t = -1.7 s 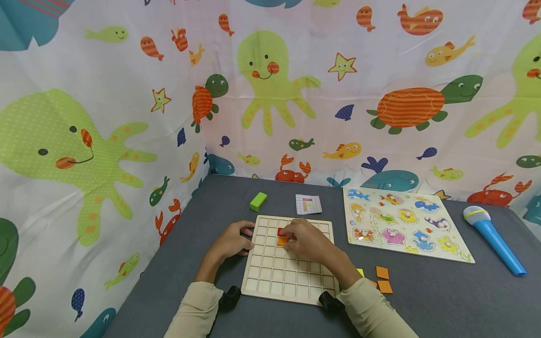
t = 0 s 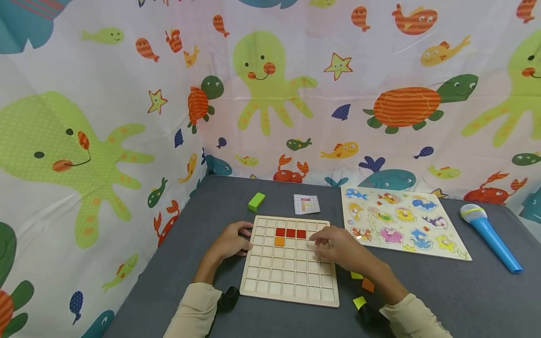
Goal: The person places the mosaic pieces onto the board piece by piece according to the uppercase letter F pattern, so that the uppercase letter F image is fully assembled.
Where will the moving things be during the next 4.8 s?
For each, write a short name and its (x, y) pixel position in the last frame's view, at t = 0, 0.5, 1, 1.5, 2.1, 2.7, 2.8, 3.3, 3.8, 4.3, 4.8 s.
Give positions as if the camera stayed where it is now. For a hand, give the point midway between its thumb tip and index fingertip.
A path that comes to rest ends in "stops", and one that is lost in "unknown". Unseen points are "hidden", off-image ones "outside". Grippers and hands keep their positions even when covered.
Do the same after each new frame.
orange square mosaic tile: (380, 272) (380, 272) (380, 272) (380, 272) (380, 272) (381, 272) (381, 272) (381, 272) (379, 270) (373, 263) (361, 262)
right hand: (313, 245) (333, 248) (351, 252) (364, 255) (375, 261) (375, 265) (375, 265) (377, 266) (376, 266) (370, 263) (358, 261)

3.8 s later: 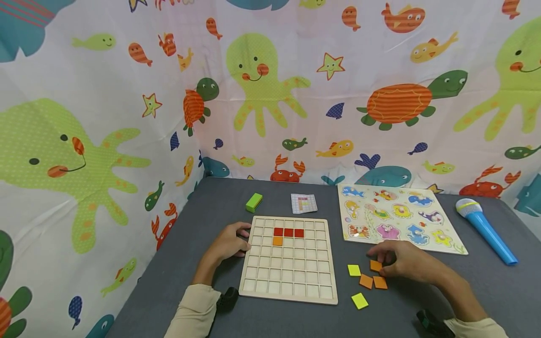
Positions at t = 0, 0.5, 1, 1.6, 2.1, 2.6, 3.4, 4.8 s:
orange square mosaic tile: (376, 266) (370, 260) (358, 258) (338, 254) (322, 251) (310, 251) (289, 251) (277, 251)
right hand: (374, 263) (368, 259) (356, 258) (337, 252) (321, 251) (308, 250) (289, 249) (277, 249)

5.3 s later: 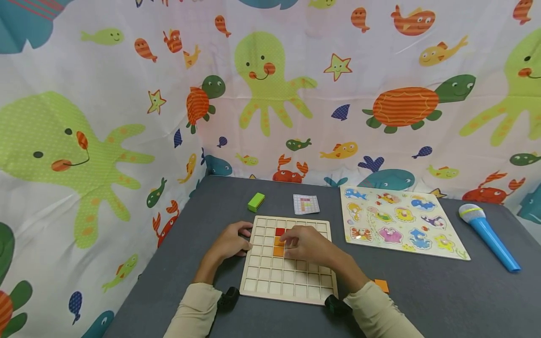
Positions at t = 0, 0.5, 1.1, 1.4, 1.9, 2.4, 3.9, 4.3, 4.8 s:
orange square mosaic tile: (382, 285) (382, 285) (382, 285) (382, 285) (382, 285) (382, 285) (381, 284) (381, 281) (374, 275)
right hand: (284, 247) (299, 250) (320, 254) (333, 260) (354, 269) (369, 274) (379, 281) (378, 279) (372, 275)

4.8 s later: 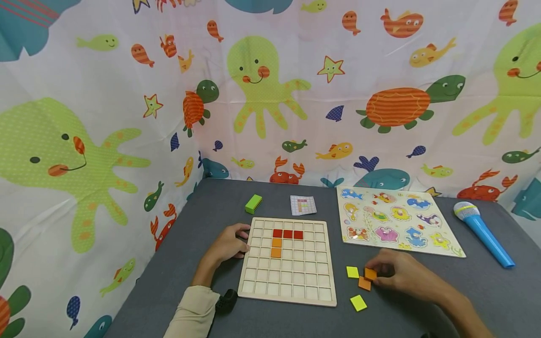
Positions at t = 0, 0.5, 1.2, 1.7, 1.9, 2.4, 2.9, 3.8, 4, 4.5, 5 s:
orange square mosaic tile: (370, 274) (357, 268) (336, 265) (320, 264) (315, 264) (302, 266) (288, 263) (276, 264) stops
right hand: (368, 274) (354, 269) (335, 264) (319, 263) (314, 263) (301, 265) (289, 263) (277, 262) (276, 262) (283, 259) (302, 258)

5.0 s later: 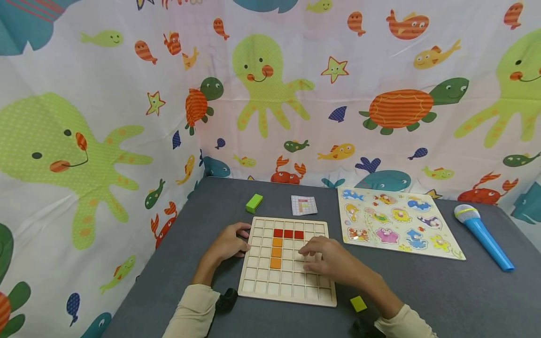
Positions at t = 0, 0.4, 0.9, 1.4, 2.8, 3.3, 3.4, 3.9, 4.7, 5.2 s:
orange square mosaic tile: (365, 286) (365, 286) (365, 286) (365, 286) (366, 282) (366, 280) (366, 279) (361, 274) (346, 271) (334, 269)
right hand: (302, 258) (317, 260) (333, 265) (346, 269) (365, 278) (364, 278) (363, 278) (359, 273) (343, 270) (331, 268)

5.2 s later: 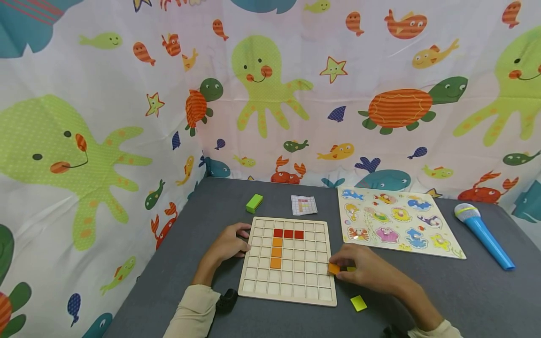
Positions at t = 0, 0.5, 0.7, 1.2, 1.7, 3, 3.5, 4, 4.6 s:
orange square mosaic tile: (334, 269) (320, 269) (313, 270) (298, 273) (285, 272) (274, 274) stops
right hand: (331, 268) (318, 269) (312, 271) (297, 272) (285, 272) (278, 273) (294, 270) (316, 269) (338, 267)

